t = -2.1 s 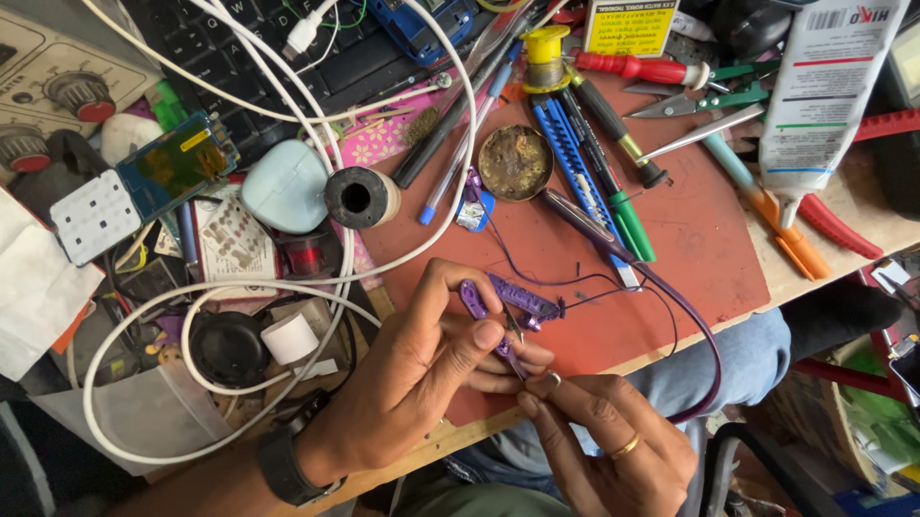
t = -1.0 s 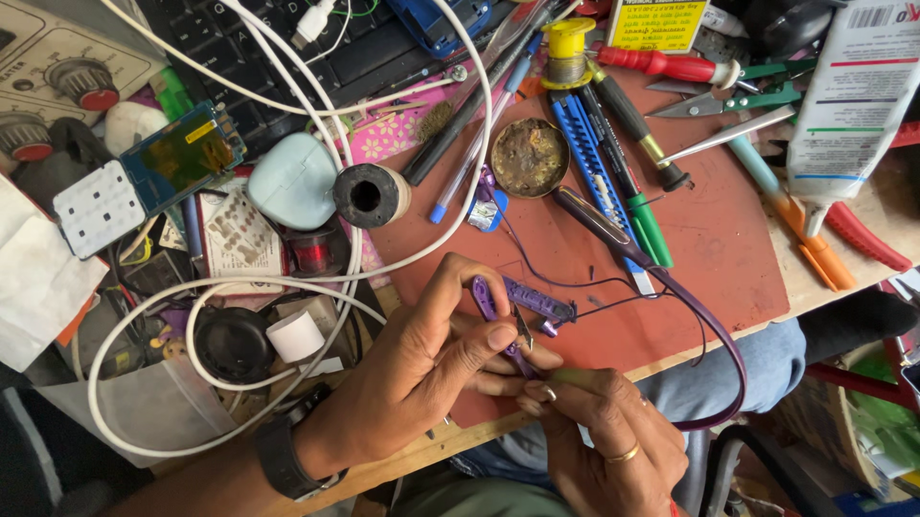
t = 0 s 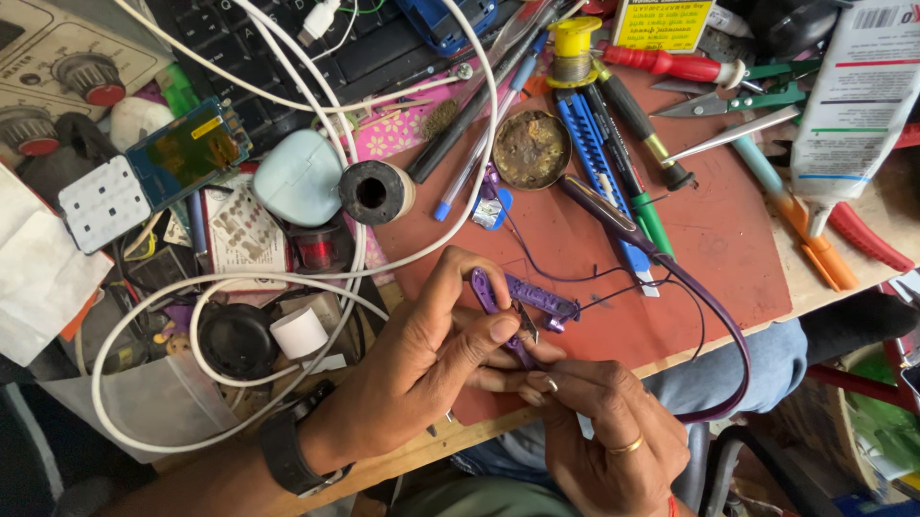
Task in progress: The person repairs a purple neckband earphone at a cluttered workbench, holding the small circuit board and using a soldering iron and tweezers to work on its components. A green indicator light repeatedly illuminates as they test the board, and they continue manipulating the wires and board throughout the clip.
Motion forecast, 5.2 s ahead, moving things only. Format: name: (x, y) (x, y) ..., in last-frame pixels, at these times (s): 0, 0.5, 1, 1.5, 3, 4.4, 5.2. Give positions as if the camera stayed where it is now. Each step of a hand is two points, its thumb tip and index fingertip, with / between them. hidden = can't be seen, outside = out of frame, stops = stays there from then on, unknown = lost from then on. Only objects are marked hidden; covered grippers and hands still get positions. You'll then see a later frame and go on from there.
left hand: (502, 322)/(502, 308) (506, 320)/(506, 305) (508, 324)/(507, 309) (509, 318)/(508, 307) (491, 302)/(497, 285) (509, 314)/(511, 304) (509, 315)/(511, 306)
right hand: (544, 369)/(554, 373) (538, 372)/(558, 360) (544, 388)/(559, 365) (545, 393)/(556, 361) (655, 429)/(700, 387) (669, 332)/(664, 295) (576, 384)/(578, 362)

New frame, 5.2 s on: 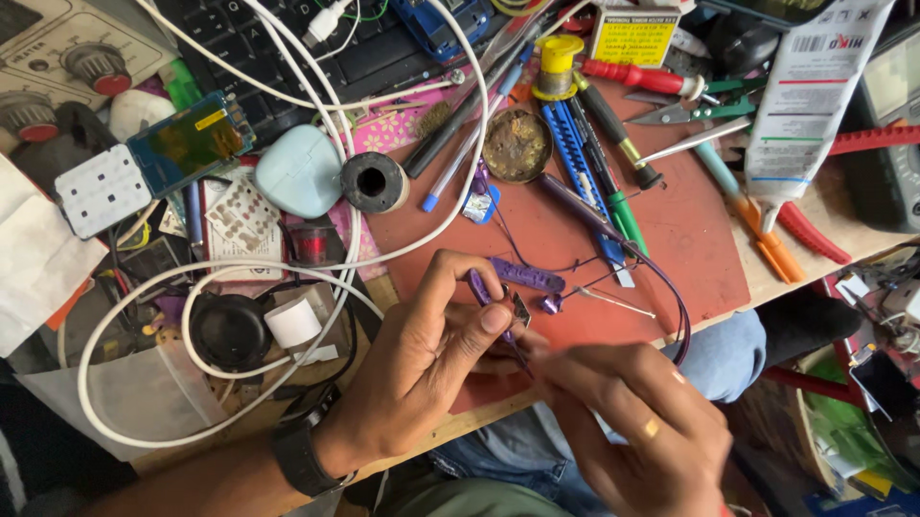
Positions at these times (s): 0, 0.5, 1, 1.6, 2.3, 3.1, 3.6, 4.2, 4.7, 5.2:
purple neckband earphone: (480, 289) (484, 294) (487, 306) (483, 304) (483, 303) (478, 289) stops
thin metal pin tool: (618, 303) (618, 303) (618, 303) (618, 303) (618, 303) (609, 340) (537, 370) (526, 362) (530, 372) (526, 364)
left hand: (496, 309)/(497, 303) (503, 315)/(500, 298) (504, 331)/(498, 306) (505, 325)/(493, 297) (504, 320)/(498, 304) (498, 308)/(497, 298) (492, 309)/(490, 295) (494, 311)/(492, 299) (485, 307)/(494, 307) (501, 317)/(499, 303)
right hand: (559, 377)/(560, 353) (516, 355)/(522, 332) (510, 356)/(521, 338) (523, 343)/(534, 341) (562, 385)/(600, 370) (642, 359)/(657, 331) (544, 378)/(554, 361) (535, 385)/(552, 366) (537, 381)/(555, 368) (538, 359)/(554, 367)

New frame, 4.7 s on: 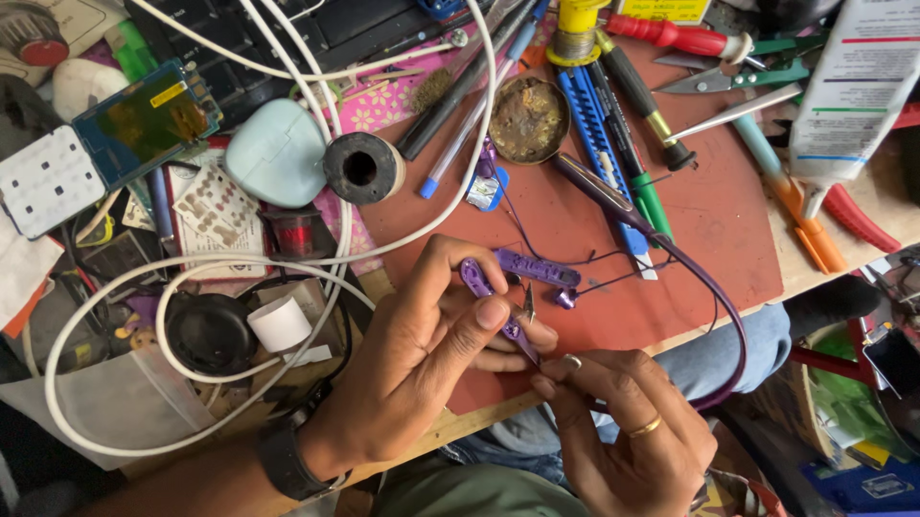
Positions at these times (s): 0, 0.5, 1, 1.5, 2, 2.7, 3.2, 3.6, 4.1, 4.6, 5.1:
purple neckband earphone: (476, 280) (481, 283) (481, 285) (473, 277) (475, 288) (455, 272) (455, 273) (456, 270) (461, 276) (462, 283) (449, 278)
thin metal pin tool: (539, 366) (536, 360) (532, 355) (531, 351) (527, 350) (535, 355) (534, 359) (533, 351) (529, 346) (527, 345) (525, 338)
left hand: (491, 300)/(501, 297) (508, 310)/(506, 293) (507, 315)/(505, 297) (495, 300)/(496, 283) (502, 308)/(500, 295) (479, 291)/(475, 285) (479, 287)/(482, 283) (484, 290)/(483, 283) (491, 295)/(492, 281) (485, 299)/(484, 292) (477, 296)/(474, 287)
right hand: (545, 372)/(564, 360) (546, 349)/(565, 359) (543, 349)/(563, 355) (547, 349)/(563, 346) (543, 361)/(560, 349) (540, 364)/(568, 354) (546, 360)/(569, 360) (541, 353)/(564, 352) (537, 349)/(559, 343) (540, 348)/(560, 341) (545, 354)/(558, 334)

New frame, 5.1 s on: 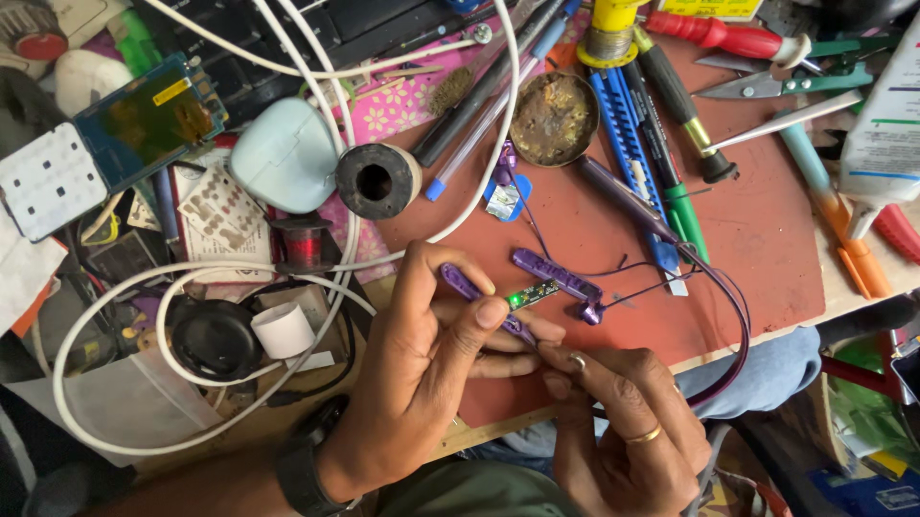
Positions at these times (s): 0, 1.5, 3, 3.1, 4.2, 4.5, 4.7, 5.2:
purple neckband earphone: (461, 283) (467, 273) (489, 296) (485, 295) (473, 307) (480, 317) (480, 314) (476, 306)
left hand: (489, 303)/(486, 292) (496, 293)/(489, 286) (515, 315)/(510, 302) (511, 315)/(510, 302) (507, 326)/(496, 310) (514, 335)/(499, 310) (512, 333)/(495, 310) (507, 324)/(496, 309)
right hand: (557, 362)/(572, 345) (570, 358)/(583, 340) (571, 346)/(587, 344) (572, 346)/(585, 344) (575, 369)/(569, 338) (570, 353)/(570, 341) (565, 345)/(571, 342) (573, 355)/(568, 337)

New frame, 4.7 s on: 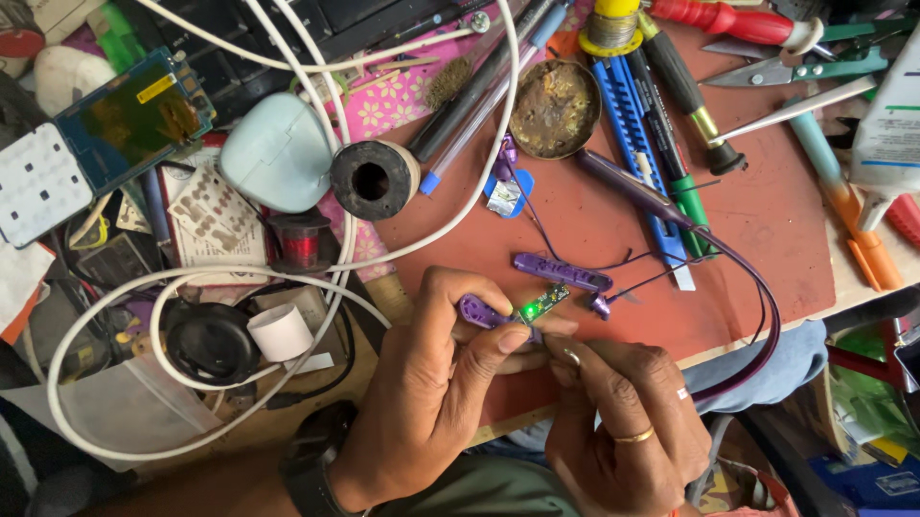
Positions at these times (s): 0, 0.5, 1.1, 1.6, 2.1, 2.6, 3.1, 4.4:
purple neckband earphone: (482, 312) (476, 304) (472, 304) (471, 302) (468, 296) (477, 296) (480, 303) (493, 302)
thin metal pin tool: (545, 345) (543, 350) (546, 352) (546, 352) (556, 363) stops
right hand: (567, 341)/(574, 339) (576, 351)/(570, 333) (580, 346)/(579, 336) (579, 347)/(577, 335) (578, 357)/(590, 344) (570, 350)/(586, 346) (569, 344)/(582, 338) (600, 374)/(583, 352)

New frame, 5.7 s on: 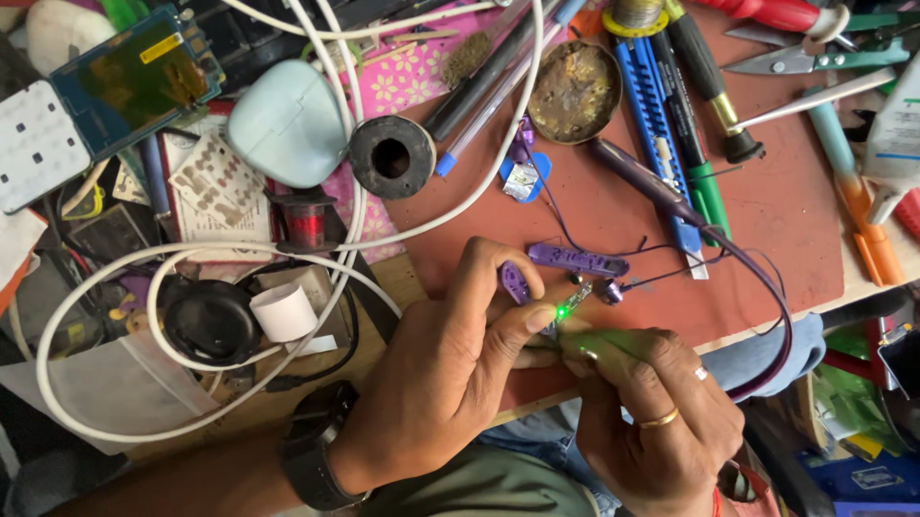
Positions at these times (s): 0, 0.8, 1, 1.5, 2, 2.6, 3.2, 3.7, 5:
purple neckband earphone: (515, 283) (511, 282) (517, 282) (510, 277) (508, 279) (504, 279) (488, 276) (495, 287) (507, 293)
left hand: (536, 301)/(520, 287) (537, 298)/(520, 290) (540, 298)/(529, 287) (535, 298)/(529, 292) (534, 297)/(529, 287) (534, 298)/(522, 286) (513, 292)/(514, 286) (523, 306)/(523, 298) (535, 310)/(531, 301)
right hand: (590, 339)/(592, 339) (594, 355)/(595, 346) (588, 343)/(593, 337) (585, 353)/(595, 345) (586, 347)/(603, 342) (583, 345)/(599, 346) (588, 351)/(594, 345) (588, 358)/(603, 353) (589, 348)/(607, 346)

